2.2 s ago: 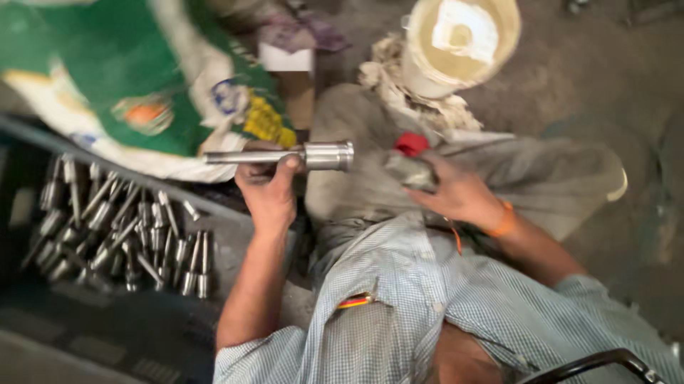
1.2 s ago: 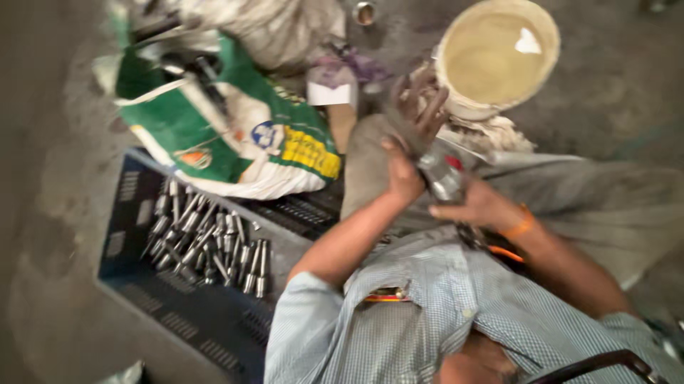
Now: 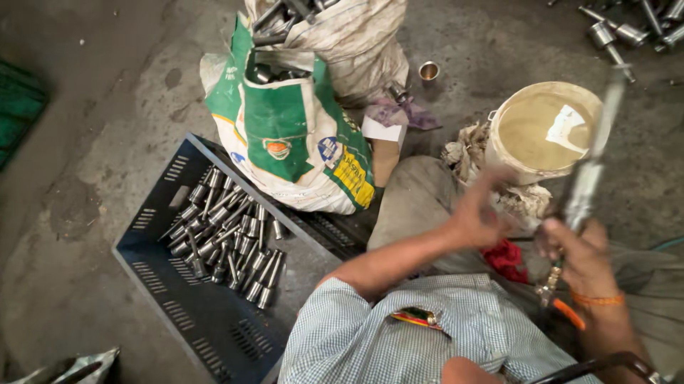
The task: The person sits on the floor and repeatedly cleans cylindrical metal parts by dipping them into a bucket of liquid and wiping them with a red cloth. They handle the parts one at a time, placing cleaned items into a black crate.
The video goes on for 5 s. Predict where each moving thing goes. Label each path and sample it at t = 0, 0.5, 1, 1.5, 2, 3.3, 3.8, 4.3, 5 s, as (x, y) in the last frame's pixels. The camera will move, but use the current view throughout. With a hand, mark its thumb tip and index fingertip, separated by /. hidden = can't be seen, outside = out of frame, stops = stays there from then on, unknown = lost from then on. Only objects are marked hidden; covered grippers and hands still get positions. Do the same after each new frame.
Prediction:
steel cylindrical part with shaft: (593, 160) (616, 215) (561, 201) (522, 171) (503, 176) (504, 112) (502, 109) (492, 104) (489, 99)
air hose coupler with orange valve: (569, 229) (574, 242) (551, 269) (529, 244) (514, 242) (537, 140) (538, 125) (524, 118) (515, 108)
left hand: (514, 220)/(516, 179) (524, 301)/(537, 279) (547, 245)/(561, 238) (542, 217)/(541, 229) (512, 217)/(542, 233) (514, 140)/(535, 158) (514, 135)/(534, 151) (509, 129)/(530, 153) (507, 124)/(529, 143)
right hand: (549, 226)/(554, 229) (558, 227)/(562, 241) (537, 268)/(539, 269) (538, 240)/(538, 238) (511, 269)/(530, 243) (564, 146)/(544, 139) (574, 124)/(543, 125) (547, 110)/(530, 114) (530, 103)/(522, 108)

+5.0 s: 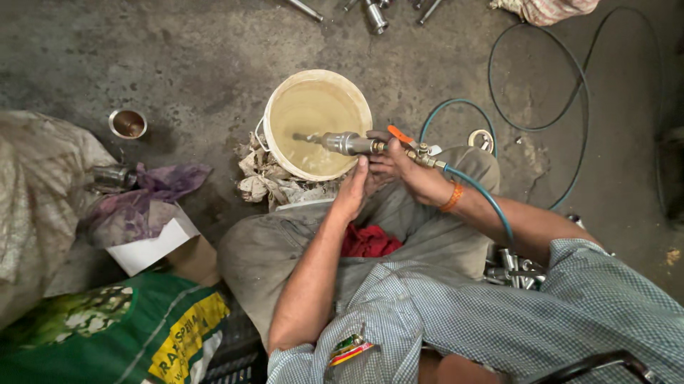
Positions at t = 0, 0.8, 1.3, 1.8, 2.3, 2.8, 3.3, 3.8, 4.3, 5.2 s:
steel cylindrical part with shaft: (324, 141) (375, 152) (368, 119) (331, 69) (321, 79) (324, 85) (386, 117) (390, 149) (437, 161) (392, 192)
air hose coupler with orange valve: (372, 146) (438, 173) (417, 111) (379, 67) (372, 73) (373, 79) (435, 131) (432, 193) (436, 197) (416, 219)
left hand: (361, 155)/(384, 153) (407, 181)/(417, 178) (428, 182)/(423, 170) (399, 135)/(388, 130) (397, 134)/(388, 115) (398, 143)/(387, 130) (394, 149)/(416, 130) (413, 155)/(413, 155) (443, 187)/(417, 154) (432, 234)/(394, 182)
right hand: (394, 141)/(369, 136) (483, 176)/(434, 164) (452, 98)/(417, 101) (410, 51)/(382, 59) (413, 47)/(376, 75) (416, 56)/(381, 78) (479, 136)/(443, 121) (446, 192)/(454, 181) (416, 199)/(418, 187) (404, 236)/(402, 220)

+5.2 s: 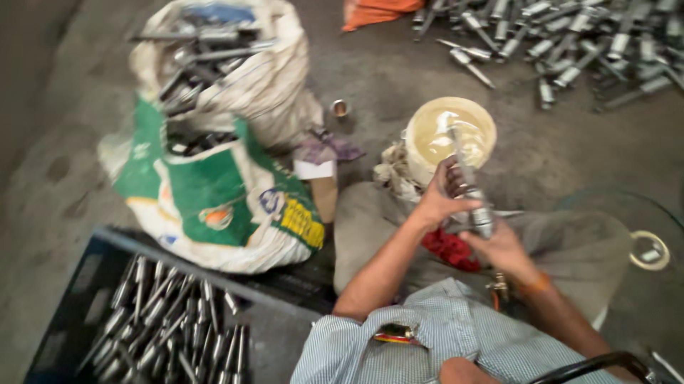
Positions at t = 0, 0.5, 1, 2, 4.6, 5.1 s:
steel cylindrical part with shaft: (464, 174) (456, 165) (457, 160) (529, 154) hidden hidden
air hose coupler with orange valve: (484, 225) (473, 209) (477, 205) (526, 200) hidden hidden
left hand: (478, 204)/(464, 156) (471, 177)/(466, 131) (448, 143)/(451, 123) (412, 140)/(405, 141) (227, 341)/(225, 337) (5, 337)/outside
right hand: (465, 233)/(471, 222) (458, 214)/(463, 194) (461, 215)/(467, 194) (511, 200)/(525, 192) unknown

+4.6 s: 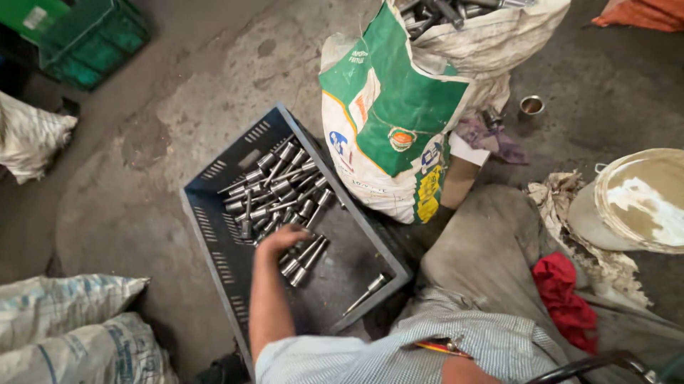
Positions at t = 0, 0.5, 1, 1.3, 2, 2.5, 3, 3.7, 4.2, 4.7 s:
steel cylindrical part with shaft: hidden (224, 132) (615, 205) (655, 232) outside outside outside outside outside outside
air hose coupler with orange valve: hidden hidden (630, 280) (646, 295) outside outside (679, 299) outside outside outside
left hand: (314, 235)/(312, 232) (234, 132)/(188, 98) (649, 226)/(642, 207) (665, 235)/(683, 259) outside outside outside outside outside outside

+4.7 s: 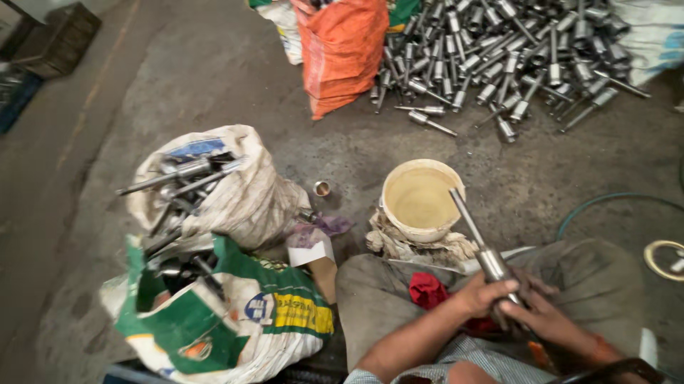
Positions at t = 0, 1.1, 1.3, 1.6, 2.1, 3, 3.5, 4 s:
steel cylindrical part with shaft: (481, 244) (419, 199) (417, 196) (413, 193) (411, 188) (410, 181) stops
air hose coupler with orange valve: (513, 303) (449, 227) (446, 223) (443, 218) (450, 214) (448, 186) (434, 179) (434, 183)
left hand: (512, 285)/(522, 295) (433, 206)/(464, 211) (427, 199)/(462, 205) (419, 195)/(460, 203) (418, 193)/(452, 195) (432, 206)/(451, 197) (446, 212)/(460, 208) (445, 216)/(460, 212)
right hand: (504, 308)/(502, 288) (471, 267)/(453, 233) (469, 265)/(451, 229) (464, 266)/(450, 222) (465, 229)/(460, 214) (478, 174)/(449, 193) (455, 164)/(443, 179) (457, 173)/(448, 184)

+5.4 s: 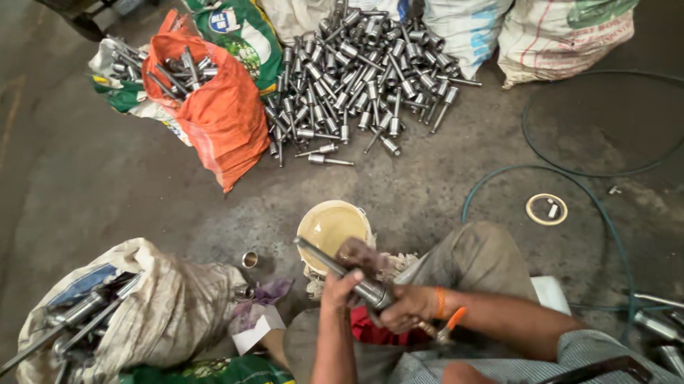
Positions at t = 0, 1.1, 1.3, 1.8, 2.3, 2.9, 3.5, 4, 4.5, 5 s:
steel cylindrical part with shaft: (341, 271) (342, 260) (339, 262) (338, 264) (339, 272) (340, 243) (377, 171) hidden hidden hidden
air hose coupler with orange valve: (383, 301) (383, 282) (382, 282) (381, 284) (386, 296) (384, 282) (376, 247) (370, 248) (384, 253) (408, 227)
left hand: (353, 276)/(359, 250) (325, 255)/(318, 242) (327, 253)/(310, 239) (319, 252)/(306, 240) (326, 255)/(314, 248) (334, 223)/(328, 218) (378, 157)/(375, 161) (295, 90)/(271, 75) (278, 292)/(268, 273) outside
right hand: (389, 318)/(382, 322) (377, 303)/(373, 288) (378, 303)/(370, 286) (375, 305)/(369, 290) (382, 317)/(369, 292) (380, 299)/(374, 281) (379, 264)/(371, 243) (376, 263)/(368, 247) (379, 268)/(381, 261) (397, 228)/(409, 235)

